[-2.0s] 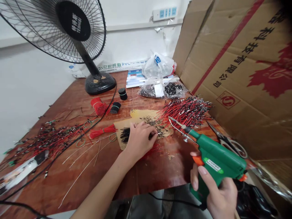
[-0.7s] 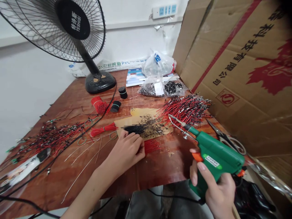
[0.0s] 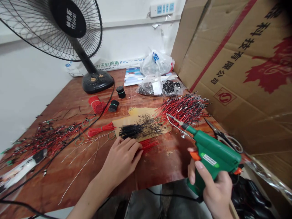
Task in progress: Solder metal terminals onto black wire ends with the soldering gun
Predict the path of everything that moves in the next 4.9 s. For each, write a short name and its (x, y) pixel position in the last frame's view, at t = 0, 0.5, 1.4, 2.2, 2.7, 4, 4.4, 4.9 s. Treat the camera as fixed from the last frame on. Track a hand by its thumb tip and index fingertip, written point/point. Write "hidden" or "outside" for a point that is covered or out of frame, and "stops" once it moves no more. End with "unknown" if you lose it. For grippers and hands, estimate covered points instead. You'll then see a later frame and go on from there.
green soldering gun: (211, 156) (211, 155) (211, 156) (211, 155) (196, 172) (202, 143) (209, 149) (208, 149)
left hand: (141, 149)/(140, 151) (139, 148)/(142, 148) (138, 148)/(141, 146) (136, 147)/(139, 138) (164, 197)/(170, 195) (147, 131)/(149, 131) (149, 131)/(152, 130) (150, 137)/(152, 135)
right hand: (198, 160)/(193, 150) (198, 161)/(194, 150) (198, 160)/(194, 149) (198, 160)/(194, 151) (175, 187)/(177, 173) (193, 152)/(190, 148) (202, 160)/(206, 170) (201, 158)/(203, 168)

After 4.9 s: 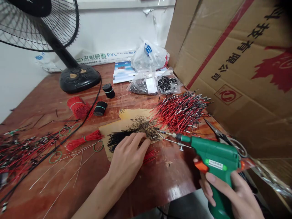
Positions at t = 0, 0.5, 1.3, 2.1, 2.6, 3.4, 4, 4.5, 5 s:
green soldering gun: (214, 159) (215, 157) (211, 161) (206, 162) (205, 162) (219, 163) (249, 155) (260, 160) (256, 158)
left hand: (146, 146)/(148, 144) (148, 148)/(150, 146) (145, 145)/(147, 142) (146, 144)/(148, 142) (146, 144)/(147, 142) (145, 144)/(147, 143) (143, 142)/(147, 142) (189, 94)/(186, 97) (114, 118)/(117, 112)
right hand: (207, 172)/(209, 182) (208, 170)/(208, 177) (203, 174)/(204, 183) (202, 176)/(205, 187) (202, 177)/(205, 192) (209, 176)/(203, 170) (223, 154)/(219, 153) (235, 156)/(226, 152) (233, 157)/(221, 153)

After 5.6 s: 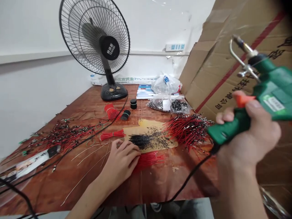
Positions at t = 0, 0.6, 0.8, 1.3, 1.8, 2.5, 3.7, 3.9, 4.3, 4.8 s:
green soldering gun: (271, 94) (188, 111) (184, 111) (182, 112) (183, 111) (184, 110) (183, 110) (183, 110) (184, 109) (185, 109)
left hand: (139, 155)/(140, 156) (133, 155)/(136, 153) (132, 157)/(136, 156) (141, 165)/(146, 155) (146, 174)/(150, 160) (141, 153)/(143, 154) (133, 154)/(139, 151) (138, 155)/(141, 153) (140, 150)/(139, 153) (139, 137)/(137, 138)
right hand: (248, 104)/(241, 100) (178, 113)/(181, 116) (173, 115)/(175, 116) (173, 115)/(174, 116) (174, 114)/(176, 114) (176, 113)/(177, 115) (175, 113)/(176, 114) (175, 113)/(175, 114) (176, 112)/(177, 114) (177, 111)/(178, 114)

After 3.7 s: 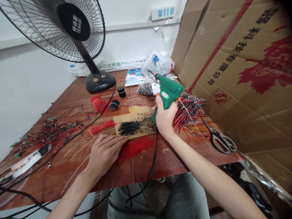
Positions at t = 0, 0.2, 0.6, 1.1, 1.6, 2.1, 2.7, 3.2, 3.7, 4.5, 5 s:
green soldering gun: (167, 92) (168, 92) (169, 91) (170, 90) (171, 90) (171, 90) (172, 89) (173, 89) (173, 89) (175, 88) (177, 89)
left hand: (122, 144)/(128, 140) (127, 143)/(130, 142) (128, 139)/(127, 141) (126, 126)/(125, 127) (143, 155)/(141, 138) (140, 150)/(144, 143) (145, 142)/(148, 139) (155, 135)/(151, 137) (154, 136)/(152, 137) (136, 154)/(138, 144) (134, 153)/(138, 146)
right hand: (159, 96)/(162, 97) (159, 97)/(161, 97) (160, 95)/(163, 97) (161, 94)/(164, 97) (161, 94)/(165, 96) (162, 94)/(165, 96) (163, 94)/(165, 95) (163, 93)/(166, 95) (164, 92)/(167, 94) (165, 92)/(168, 96) (167, 91)/(172, 94)

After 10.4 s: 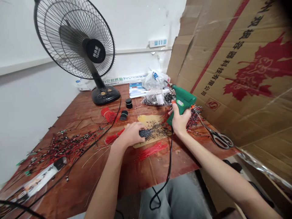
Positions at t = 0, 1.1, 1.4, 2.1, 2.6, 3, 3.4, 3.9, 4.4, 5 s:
left hand: (143, 137)/(147, 130) (141, 135)/(146, 131) (141, 135)/(146, 130) (140, 123)/(141, 120) (136, 119)/(140, 116) (137, 120)/(141, 118) (124, 115)/(129, 111) (152, 146)/(151, 142) (152, 150)/(154, 146) (147, 153)/(152, 148)

